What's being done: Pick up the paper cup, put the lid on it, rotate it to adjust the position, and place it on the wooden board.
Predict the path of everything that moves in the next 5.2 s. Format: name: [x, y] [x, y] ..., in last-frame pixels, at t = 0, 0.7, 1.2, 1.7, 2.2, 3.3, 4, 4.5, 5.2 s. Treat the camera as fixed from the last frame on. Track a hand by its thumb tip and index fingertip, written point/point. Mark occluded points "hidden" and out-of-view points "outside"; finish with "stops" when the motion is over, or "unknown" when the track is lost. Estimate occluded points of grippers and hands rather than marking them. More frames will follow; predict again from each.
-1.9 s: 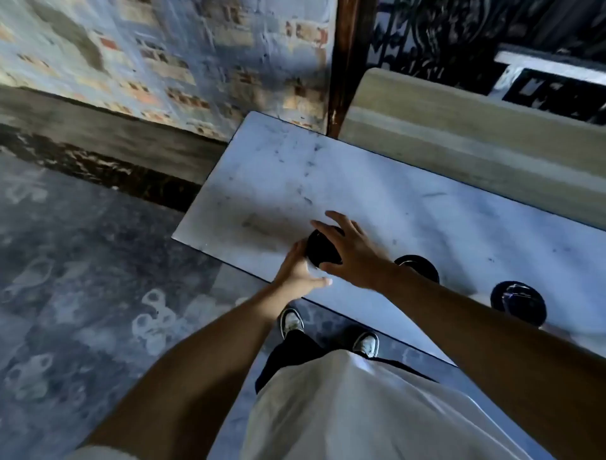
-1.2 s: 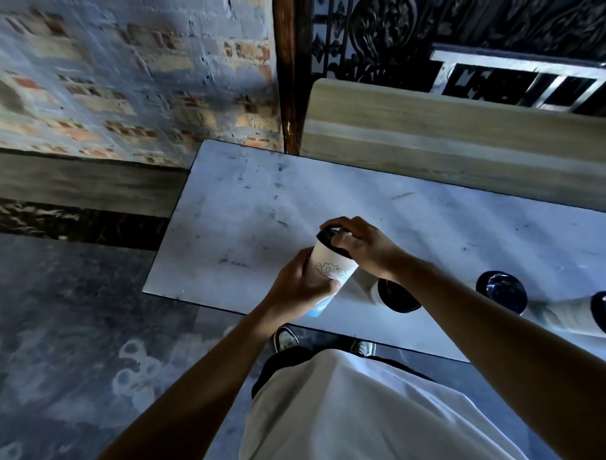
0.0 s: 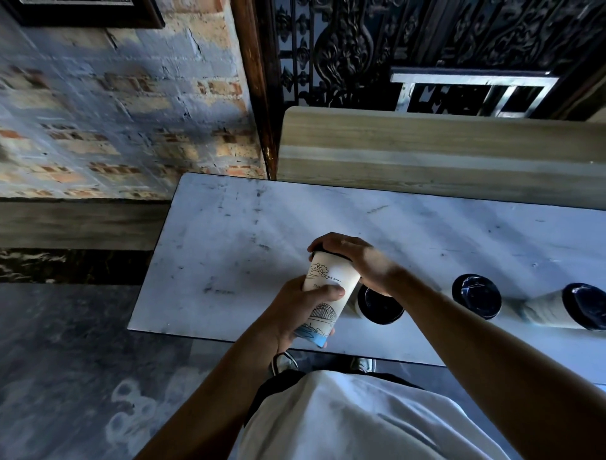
white printed paper cup with black lid: [326, 293] [323, 280] [317, 273] [320, 275] [322, 275] [323, 267] [319, 268] [320, 263] [318, 263]
left hand: [343, 294]/[339, 294] [325, 254]/[339, 279] [303, 254]/[326, 263] [297, 256]/[309, 275] [295, 270]/[318, 256] [297, 264]/[303, 254] [298, 264]/[300, 264] [292, 264]/[298, 242] [297, 264]/[298, 256]
right hand: [327, 244]/[313, 252] [347, 221]/[326, 228] [337, 255]/[318, 256] [334, 259]/[332, 240] [327, 256]/[325, 241] [340, 257]/[340, 238] [340, 271]/[333, 242] [337, 261]/[331, 244] [341, 264]/[337, 234]

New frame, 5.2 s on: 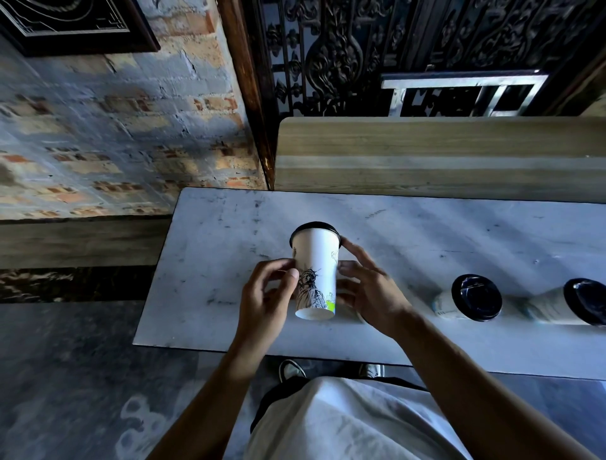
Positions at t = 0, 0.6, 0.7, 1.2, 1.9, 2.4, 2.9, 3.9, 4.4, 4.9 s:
white printed paper cup with black lid: [315, 270] [315, 266] [315, 267] [315, 273] [313, 272] [311, 273] [303, 268] [295, 137] [290, 141] [290, 144]
left hand: [294, 273]/[294, 265] [289, 275]/[292, 256] [289, 277]/[291, 258] [284, 291]/[296, 264] [296, 280]/[292, 263] [293, 285]/[289, 274] [292, 282]/[283, 268] [291, 159]/[286, 140] [286, 162]/[280, 143] [281, 167]/[265, 151]
right hand: [338, 271]/[333, 241] [336, 271]/[333, 247] [335, 272]/[332, 245] [327, 272]/[331, 242] [332, 279]/[334, 246] [328, 275]/[331, 250] [317, 270]/[315, 283] [302, 156]/[304, 140] [298, 159]/[297, 145] [306, 163]/[313, 142]

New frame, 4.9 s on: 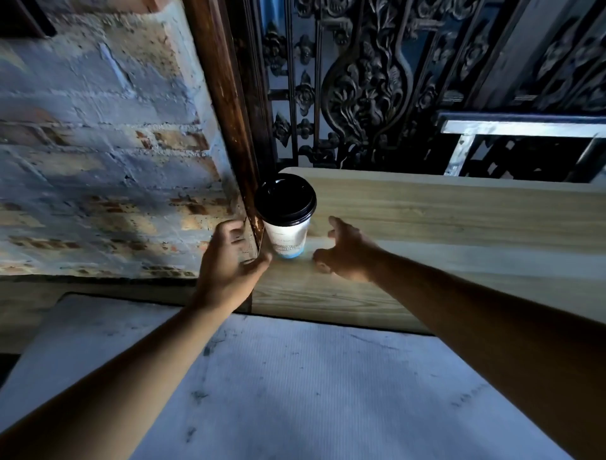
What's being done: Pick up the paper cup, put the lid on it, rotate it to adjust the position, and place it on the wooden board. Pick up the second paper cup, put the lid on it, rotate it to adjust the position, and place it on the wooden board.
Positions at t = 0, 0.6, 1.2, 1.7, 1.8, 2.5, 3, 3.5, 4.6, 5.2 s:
left hand: [269, 260]/[241, 228] outside/[307, 441] outside unknown
right hand: [317, 255]/[330, 214] outside/[431, 415] unknown

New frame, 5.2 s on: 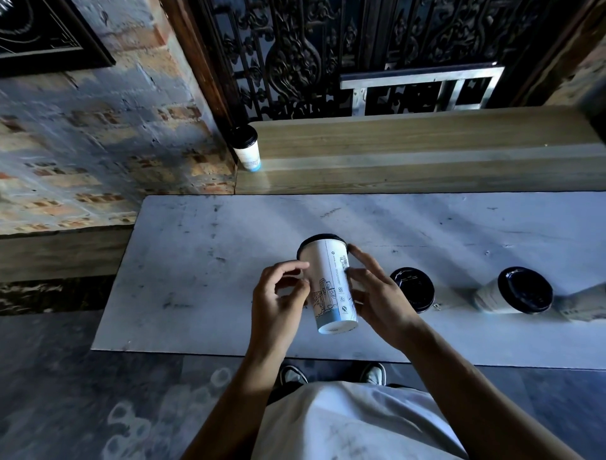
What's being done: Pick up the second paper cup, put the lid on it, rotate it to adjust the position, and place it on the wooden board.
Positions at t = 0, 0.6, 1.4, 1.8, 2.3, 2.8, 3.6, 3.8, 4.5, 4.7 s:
white printed paper cup with black lid: [329, 284] [332, 288] [330, 284] [328, 282] [327, 278] [328, 275] [324, 273] [326, 271] [322, 270] [323, 266]
left hand: [303, 282]/[308, 266] [307, 283]/[310, 279] [299, 294]/[307, 268] [306, 280]/[306, 267] [306, 279]/[306, 264] [306, 276]/[308, 267] [300, 284]/[308, 267] [309, 274]/[308, 266] [302, 277]/[308, 265] [308, 276]/[309, 267]
right hand: [347, 273]/[343, 248] [354, 276]/[344, 252] [348, 275]/[342, 255] [347, 273]/[342, 252] [348, 278]/[343, 251] [350, 276]/[344, 245] [339, 278]/[340, 249] [340, 272]/[341, 247] [336, 276]/[332, 258] [336, 273]/[332, 258]

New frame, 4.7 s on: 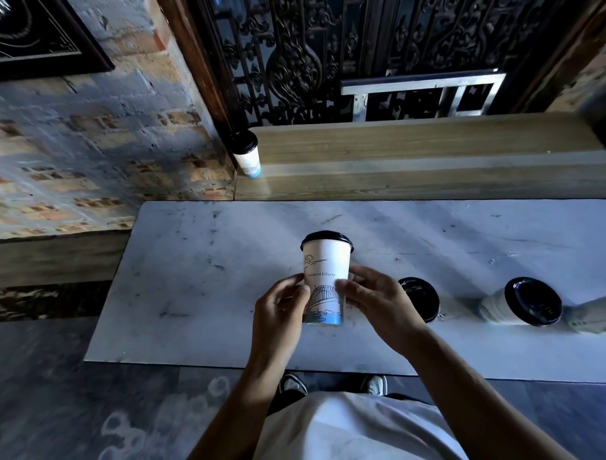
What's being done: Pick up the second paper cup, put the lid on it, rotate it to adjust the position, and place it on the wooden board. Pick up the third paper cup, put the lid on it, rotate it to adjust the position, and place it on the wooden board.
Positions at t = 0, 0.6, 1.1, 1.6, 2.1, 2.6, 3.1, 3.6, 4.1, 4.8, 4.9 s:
white printed paper cup with black lid: [325, 278] [335, 257] [310, 174] [309, 149] stops
white printed paper cup with black lid: [417, 300] [417, 300] [417, 300] [417, 300] [417, 300] [417, 300] [417, 300] [408, 313] [440, 346] [456, 327] [454, 324]
left hand: [309, 288]/[310, 278] [320, 274]/[310, 256] [311, 199]/[301, 182] [305, 170]/[300, 151] [311, 170]/[303, 150] [315, 184]/[306, 178] [356, 269]/[376, 247] [427, 335]/[406, 303] [465, 376]/[416, 324] [473, 362]/[437, 315] [473, 358]/[434, 309]
right hand: [339, 284]/[334, 268] [346, 272]/[338, 249] [318, 195]/[319, 168] [312, 169]/[313, 147] [318, 170]/[319, 151] [342, 184]/[356, 155] [404, 252]/[406, 225] [424, 334]/[408, 291] [459, 326]/[430, 311] [467, 288]/[442, 295] [463, 284]/[438, 293]

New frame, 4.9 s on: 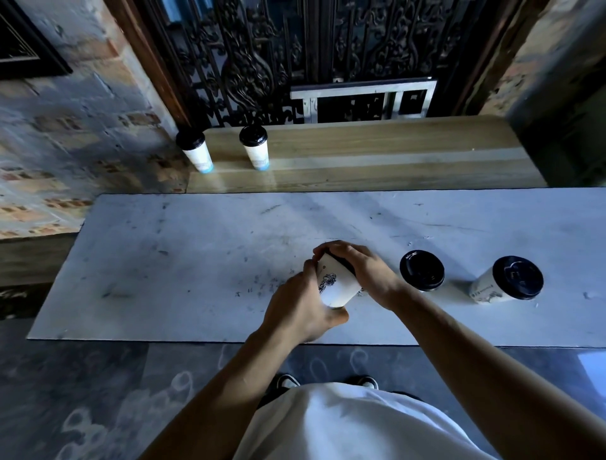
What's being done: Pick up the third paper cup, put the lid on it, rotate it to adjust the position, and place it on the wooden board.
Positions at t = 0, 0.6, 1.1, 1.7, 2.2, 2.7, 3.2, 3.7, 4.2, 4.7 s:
white printed paper cup with black lid: [332, 282] [318, 277] [328, 289] [327, 290] [329, 288] [330, 288] [329, 290] [325, 289] [325, 285] [325, 294]
left hand: [342, 307]/[319, 270] [305, 262]/[322, 274] [310, 266]/[322, 280] [309, 275]/[318, 260] [326, 275]/[314, 263] [311, 285]/[317, 271] [307, 284]/[313, 276] [304, 286]/[305, 277] [304, 281]/[306, 277] [297, 297]/[308, 277]
right hand: [335, 246]/[317, 254] [338, 263]/[329, 243] [341, 273]/[332, 260] [342, 280]/[334, 256] [349, 283]/[341, 250] [349, 285]/[347, 255] [350, 294]/[341, 263] [344, 293]/[344, 260] [342, 289]/[338, 265] [338, 296]/[342, 260]

